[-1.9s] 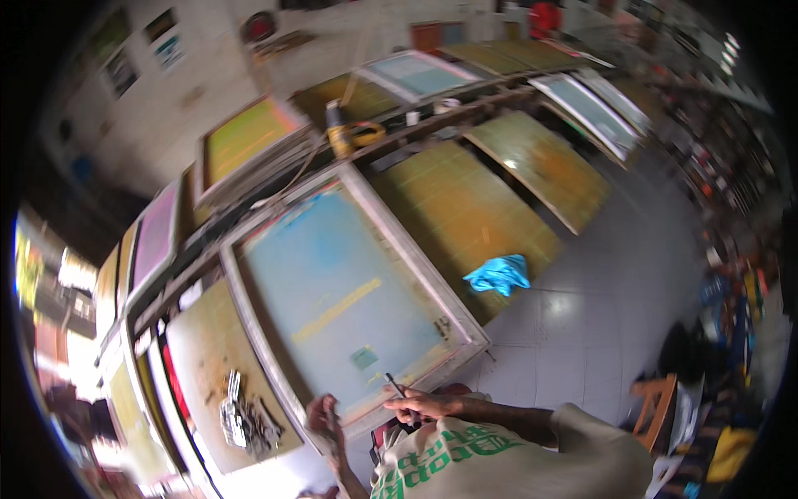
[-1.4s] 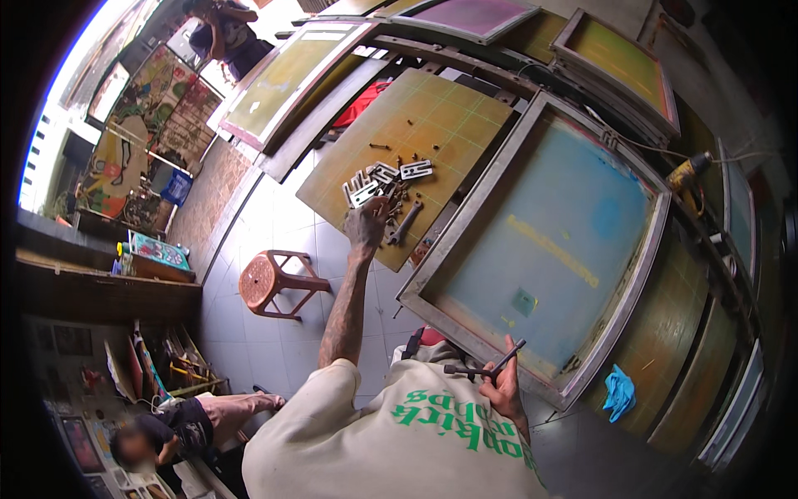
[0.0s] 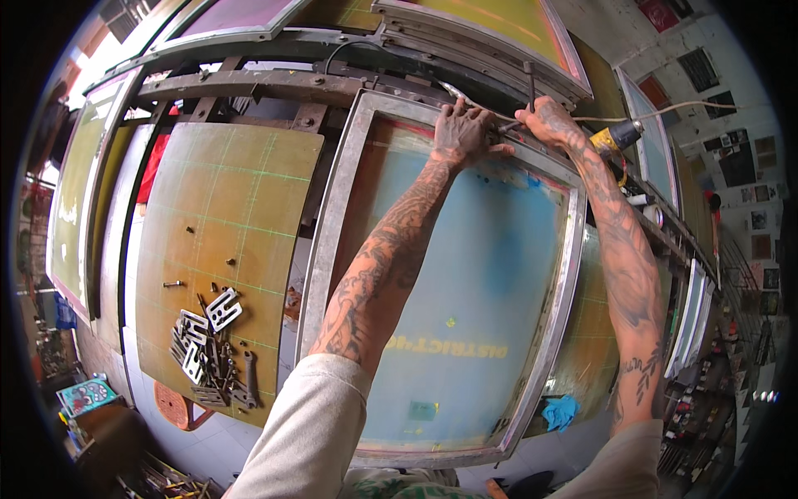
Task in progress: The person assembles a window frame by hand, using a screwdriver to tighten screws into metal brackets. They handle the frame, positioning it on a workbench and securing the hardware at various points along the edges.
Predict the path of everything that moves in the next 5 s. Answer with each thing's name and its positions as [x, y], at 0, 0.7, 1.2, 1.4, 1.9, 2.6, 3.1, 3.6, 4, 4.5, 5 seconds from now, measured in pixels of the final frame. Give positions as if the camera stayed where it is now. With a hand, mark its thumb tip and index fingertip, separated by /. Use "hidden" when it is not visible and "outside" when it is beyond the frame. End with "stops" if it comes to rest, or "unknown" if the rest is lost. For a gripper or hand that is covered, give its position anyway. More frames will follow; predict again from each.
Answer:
Y-shaped socket wrench: [530, 110] [545, 150] [548, 125] [540, 120] [536, 119] [550, 127] [550, 125] [545, 121] [536, 118] [538, 113] [554, 116]
left hand: [515, 155]/[496, 122] [513, 142]/[510, 130] [511, 140]/[506, 129] [509, 140]/[504, 126] [505, 139]/[508, 127] [504, 136]/[504, 127] [509, 138]/[504, 130] [511, 137]/[508, 125] [513, 132]/[506, 123] [513, 132]/[505, 123] [504, 146]/[493, 90]
right hand: [515, 114]/[530, 122] [533, 146]/[530, 133] [527, 116]/[531, 125] [521, 117]/[524, 117] [521, 122]/[523, 116] [555, 124]/[538, 108] [527, 124]/[531, 124] [523, 125]/[525, 117] [517, 122]/[517, 115] [516, 121]/[526, 114] [533, 116]/[528, 113]

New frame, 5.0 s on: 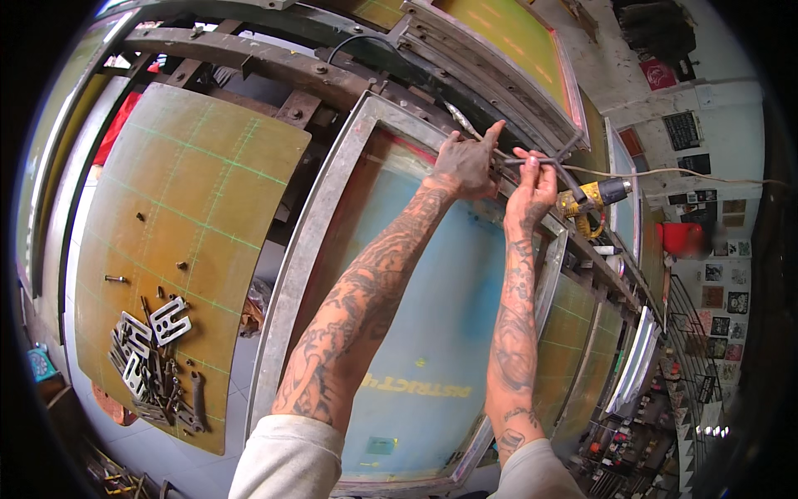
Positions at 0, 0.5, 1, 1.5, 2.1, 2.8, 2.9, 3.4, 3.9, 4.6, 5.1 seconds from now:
Y-shaped socket wrench: [554, 162] [529, 147] [521, 142] [522, 139] [509, 155] [534, 156] [536, 148] [528, 152] [525, 159] [569, 184] [510, 170]
left hand: [495, 182]/[497, 122] [490, 171]/[498, 130] [498, 163]/[499, 135] [500, 163]/[498, 151] [493, 164]/[495, 154] [498, 165]/[498, 142] [498, 166]/[500, 141] [499, 165]/[500, 133] [503, 154]/[498, 122] [486, 170]/[494, 152] [475, 169]/[488, 153]
right hand: [533, 158]/[528, 153] [510, 150]/[502, 147] [564, 164]/[562, 129] [522, 153]/[513, 142] [503, 149]/[501, 128] [517, 148]/[530, 163] [516, 147]/[530, 156] [506, 154]/[511, 146] [503, 150]/[503, 143] [560, 167]/[549, 153] [497, 168]/[499, 157]

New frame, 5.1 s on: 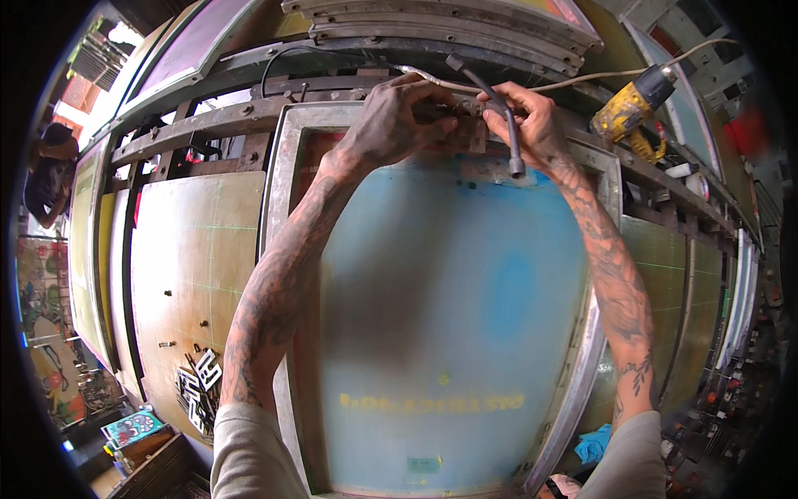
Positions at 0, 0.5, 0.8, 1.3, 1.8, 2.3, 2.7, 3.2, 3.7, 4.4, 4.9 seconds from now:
Y-shaped socket wrench: [505, 110] [516, 118] [519, 120] [515, 121] [517, 119] [535, 109] [521, 102] [510, 105] [511, 105] [513, 105] [524, 93]
slotted metal bracket: [466, 130] [472, 131] [475, 132] [473, 133] [471, 133] [477, 129] [474, 129] [471, 132] [470, 133] [470, 131] [431, 86]
left hand: [452, 127]/[461, 100] [460, 117]/[464, 101] [460, 117]/[468, 98] [464, 115]/[465, 99] [466, 112]/[463, 100] [465, 115]/[460, 108] [463, 113]/[456, 105] [469, 113]/[448, 91] [471, 113]/[459, 102] [460, 107]/[458, 98] [404, 52]/[400, 49]
right hand: [486, 113]/[486, 100] [483, 117]/[491, 100] [484, 120]/[488, 101] [482, 120]/[485, 106] [484, 117]/[488, 115] [503, 90]/[501, 103] [497, 93]/[502, 112] [486, 109]/[490, 112] [486, 110]/[489, 109] [485, 109]/[487, 109] [506, 86]/[494, 97]

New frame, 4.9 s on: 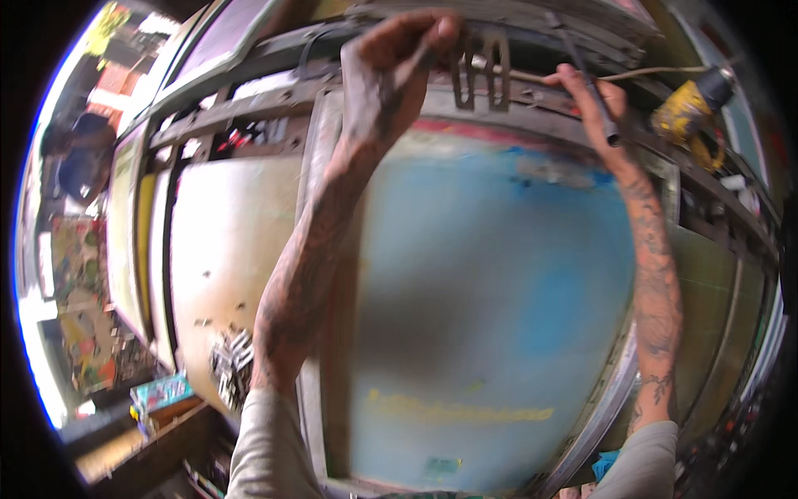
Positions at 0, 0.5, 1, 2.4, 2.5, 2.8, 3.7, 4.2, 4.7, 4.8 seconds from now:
Y-shaped socket wrench: [586, 81] [538, 58] [557, 51] [589, 88] [588, 92] [541, 89] [588, 76] [597, 78] stops
slotted metal bracket: [481, 69] [213, 357] [237, 367] stops
aluminium frame with blue mesh screen: [486, 299] [486, 299] [486, 299] [486, 299] [486, 299] [484, 311] [461, 299] stops
left hand: [448, 28]/[444, 24] [199, 322]/[202, 313] [228, 337]/[224, 329] [400, 168]/[394, 135] [422, 151]/[417, 117] [500, 107]/[491, 84] [510, 93]/[496, 91] [456, 82]/[436, 80] [333, 83]/[313, 87] [334, 83]/[316, 90]
right hand: [566, 71]/[552, 82] [537, 83]/[534, 73] [557, 78]/[554, 71] [551, 94]/[562, 100] [550, 96]/[561, 103] [530, 97]/[542, 96] [533, 89]/[555, 98] [536, 91]/[563, 107] stops

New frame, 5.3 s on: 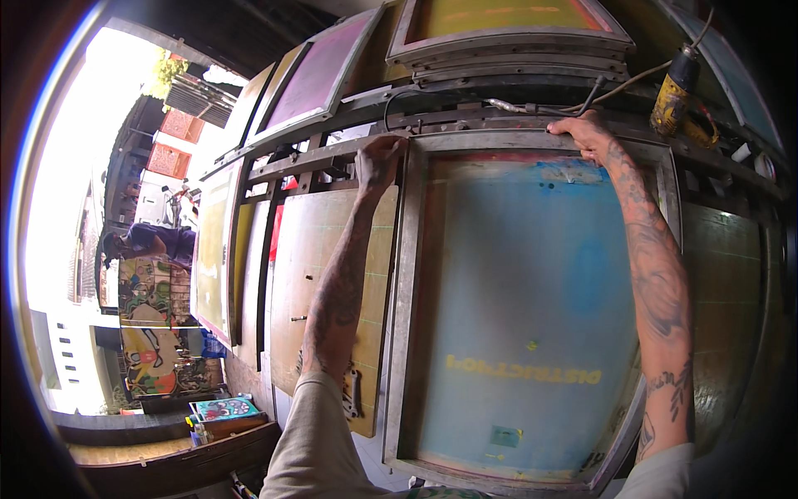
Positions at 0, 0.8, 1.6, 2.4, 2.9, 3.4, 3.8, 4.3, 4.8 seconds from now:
left hand: [408, 139]/[406, 140] [348, 286]/[342, 283] [553, 128]/[539, 128] [536, 102]/[526, 96] [485, 107]/[473, 100] [444, 119]/[432, 115] [421, 130]/[409, 128] [407, 131]/[396, 132] [379, 158]/[376, 154]
right hand: [556, 126]/[570, 130] [560, 122]/[575, 133] [563, 119]/[578, 123] [568, 109]/[578, 117] [557, 109]/[564, 114] [557, 109]/[564, 115] [556, 115]/[564, 123] stops

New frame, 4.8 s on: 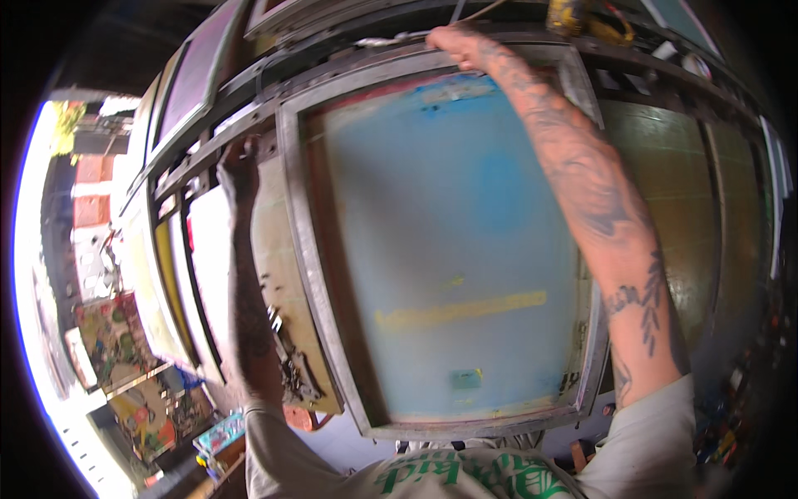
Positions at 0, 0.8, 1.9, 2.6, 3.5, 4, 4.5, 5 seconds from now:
small open-ended spanner: [308, 367] [308, 367] [308, 367] [308, 358] [588, 448] [582, 421] [566, 414] [564, 412]
left hand: [258, 136]/[255, 133] [260, 307]/[258, 304] [320, 396]/[316, 389] [316, 355]/[308, 355] [565, 451]/[576, 438] [469, 359]/[477, 348] [464, 344]/[473, 343] [459, 342]/[470, 339]
right hand: [431, 39]/[446, 42] [461, 10]/[462, 18] [620, 402]/[623, 394] [600, 405]/[600, 402] [577, 440]/[570, 425] [573, 414]/[569, 408] [561, 403]/[563, 397] [558, 404]/[562, 397]

